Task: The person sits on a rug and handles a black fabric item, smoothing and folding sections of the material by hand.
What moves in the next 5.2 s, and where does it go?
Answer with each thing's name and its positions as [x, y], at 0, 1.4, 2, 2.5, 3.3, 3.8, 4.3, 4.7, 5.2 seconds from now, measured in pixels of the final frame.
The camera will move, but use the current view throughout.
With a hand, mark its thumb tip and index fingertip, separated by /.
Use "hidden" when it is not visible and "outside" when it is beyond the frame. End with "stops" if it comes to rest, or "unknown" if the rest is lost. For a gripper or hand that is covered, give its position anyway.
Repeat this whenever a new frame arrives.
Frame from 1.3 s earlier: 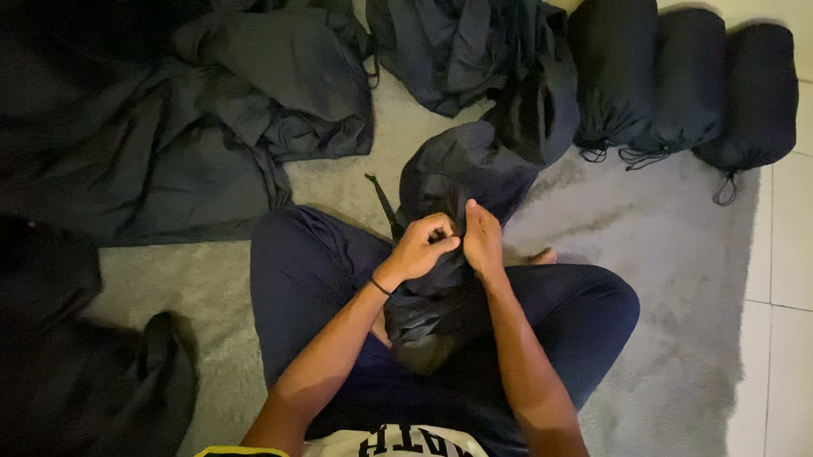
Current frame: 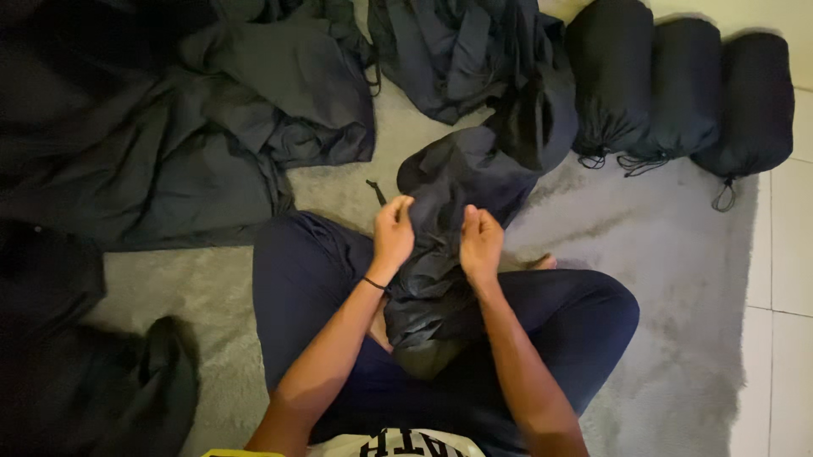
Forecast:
left hand: [408, 200]/[418, 204] [454, 241]/[451, 227] [419, 205]/[423, 199] [468, 242]/[443, 221] [451, 236]/[431, 238] [458, 239]/[440, 232] [459, 233]/[449, 230] [453, 248]/[441, 245] [381, 194]/[343, 164]
right hand: [475, 207]/[466, 229] [463, 209]/[460, 232] [437, 222]/[438, 236] [474, 210]/[469, 214] [444, 230]/[456, 220] [477, 211]/[470, 218] [502, 202]/[498, 204] [521, 196]/[515, 203] [492, 210]/[491, 209]

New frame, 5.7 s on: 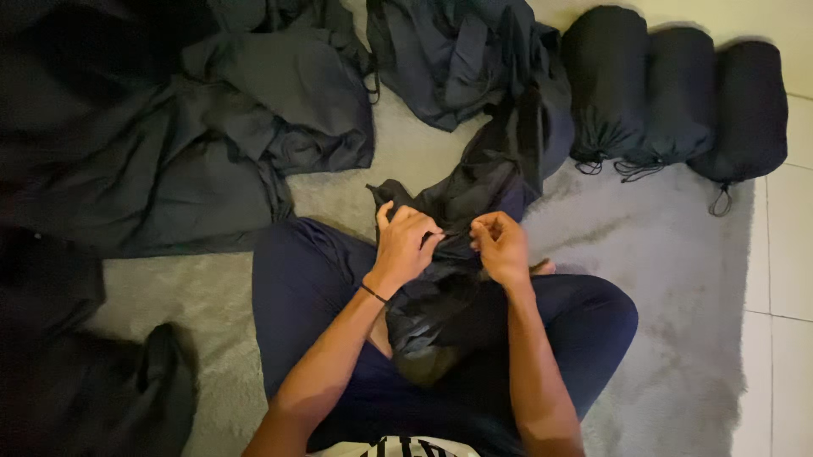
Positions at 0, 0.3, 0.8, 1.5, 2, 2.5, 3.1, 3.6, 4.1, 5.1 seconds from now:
left hand: [441, 234]/[436, 235] [428, 224]/[429, 237] [455, 243]/[451, 225] [460, 243]/[448, 247] [450, 241]/[437, 241] [431, 221]/[440, 234] [426, 208]/[442, 215] [441, 242]/[426, 244] [385, 211]/[372, 216] [463, 254]/[451, 243]
right hand: [476, 224]/[476, 222] [547, 214]/[548, 214] [485, 222]/[483, 223] [485, 222]/[484, 222] [479, 223]/[476, 227] [452, 237]/[452, 236] [435, 252]/[432, 251] [534, 212]/[529, 213] [582, 208]/[580, 211] [461, 235]/[460, 237]

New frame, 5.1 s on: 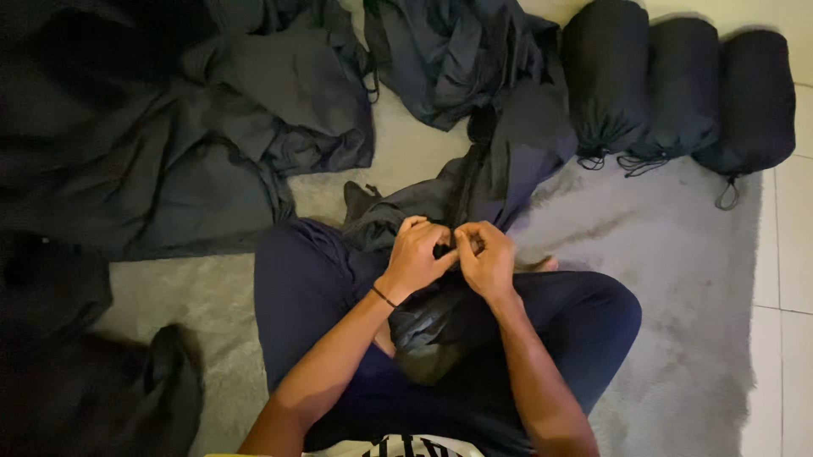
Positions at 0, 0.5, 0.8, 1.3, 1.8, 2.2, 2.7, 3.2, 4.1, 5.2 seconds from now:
black fabric sheet with drawstring: [493, 171] [490, 171] [468, 168] [468, 159] [465, 164] [459, 155] [452, 153] [449, 156] [476, 159] [469, 156]
left hand: [461, 251]/[449, 240] [439, 259]/[426, 259] [370, 199]/[361, 212] [457, 239]/[449, 239] [398, 212]/[388, 216] [452, 240]/[443, 231] [476, 258]/[456, 265] [448, 220]/[444, 238] [485, 211]/[483, 204] [435, 201]/[433, 209]
right hand: [459, 231]/[458, 234] [588, 201]/[587, 204] [548, 206]/[547, 209] [481, 214]/[480, 219] [553, 194]/[554, 201] [460, 225]/[460, 227] [496, 210]/[497, 212] [465, 227]/[465, 228] [505, 220]/[505, 221] [437, 254]/[436, 257]

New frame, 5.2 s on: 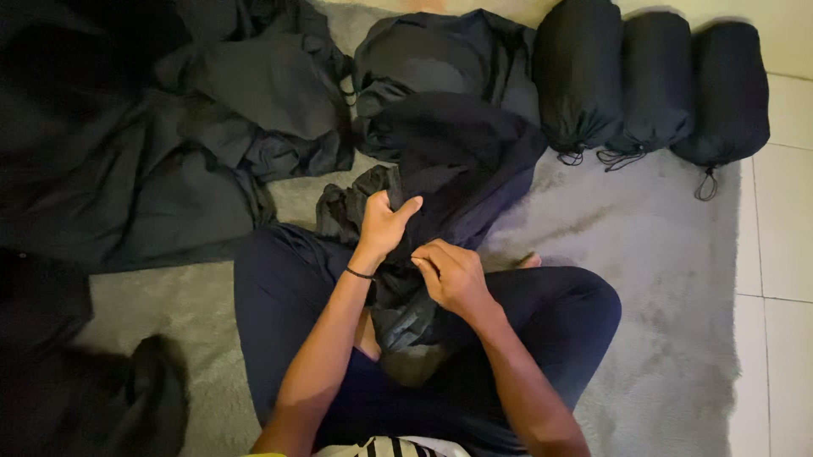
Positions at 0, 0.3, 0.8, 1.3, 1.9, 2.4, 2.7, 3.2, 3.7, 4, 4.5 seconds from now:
black fabric sheet with drawstring: [445, 159] [441, 163] [446, 160] [461, 180] [433, 162] [439, 169] stops
left hand: [415, 204]/[413, 212] [395, 197]/[377, 186] [358, 123]/[348, 117] [506, 138]/[511, 115] [441, 218]/[431, 232] [425, 207]/[414, 222] [435, 214]/[415, 216] [427, 204]/[412, 217] [452, 248]/[445, 222] [459, 236]/[444, 237] [447, 224]/[439, 231]
right hand: [414, 257]/[413, 260] [409, 273]/[406, 278] [452, 257]/[449, 264] [452, 237]/[449, 239] [432, 235]/[435, 233] [425, 238]/[425, 235] [441, 236]/[441, 236] [427, 237]/[427, 238] [469, 222]/[467, 224] [471, 220]/[468, 222] [455, 227]/[455, 231]

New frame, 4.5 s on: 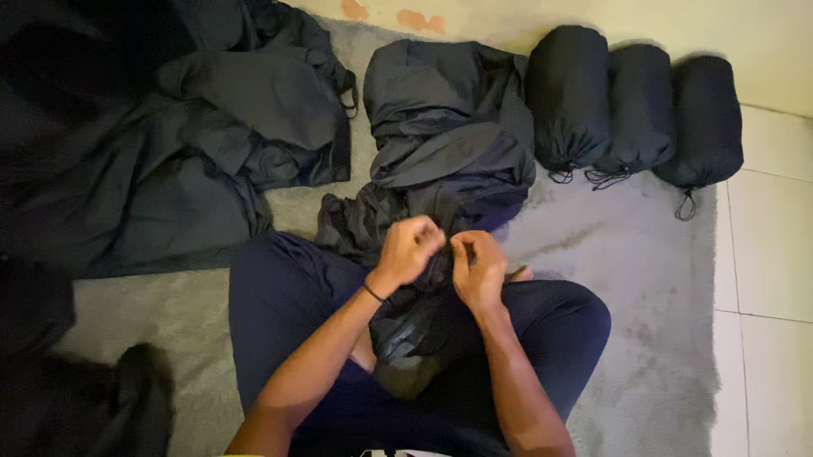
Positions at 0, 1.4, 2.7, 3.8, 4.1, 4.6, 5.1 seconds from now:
left hand: [448, 235]/[439, 241] [459, 251]/[452, 250] [458, 255]/[448, 252] [463, 260]/[454, 247] [454, 251]/[446, 250] [456, 256]/[446, 257] [441, 230]/[440, 239]
right hand: [455, 238]/[455, 242] [474, 231]/[472, 232] [470, 234]/[467, 236] [469, 234]/[465, 237] [458, 236]/[455, 237] [460, 232]/[457, 235] [454, 237]/[451, 241]

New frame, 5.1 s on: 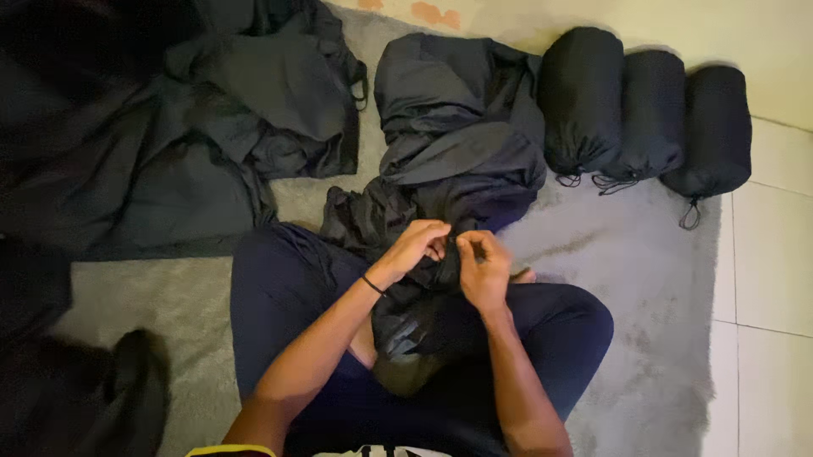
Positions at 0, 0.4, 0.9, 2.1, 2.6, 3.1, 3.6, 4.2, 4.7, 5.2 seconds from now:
left hand: [449, 229]/[448, 237] [432, 213]/[430, 226] [462, 256]/[465, 247] [449, 244]/[456, 237] [452, 251]/[455, 249] [456, 248]/[463, 236] [454, 257]/[467, 243] [428, 233]/[433, 226] [448, 243]/[436, 235] [416, 212]/[415, 203]
right hand: [463, 236]/[460, 240] [424, 262]/[425, 263] [469, 236]/[466, 241] [454, 234]/[453, 236] [464, 229]/[461, 235] [473, 226]/[470, 231] [509, 219]/[504, 224] [534, 213]/[531, 217] [483, 230]/[481, 231] [507, 225]/[504, 228]

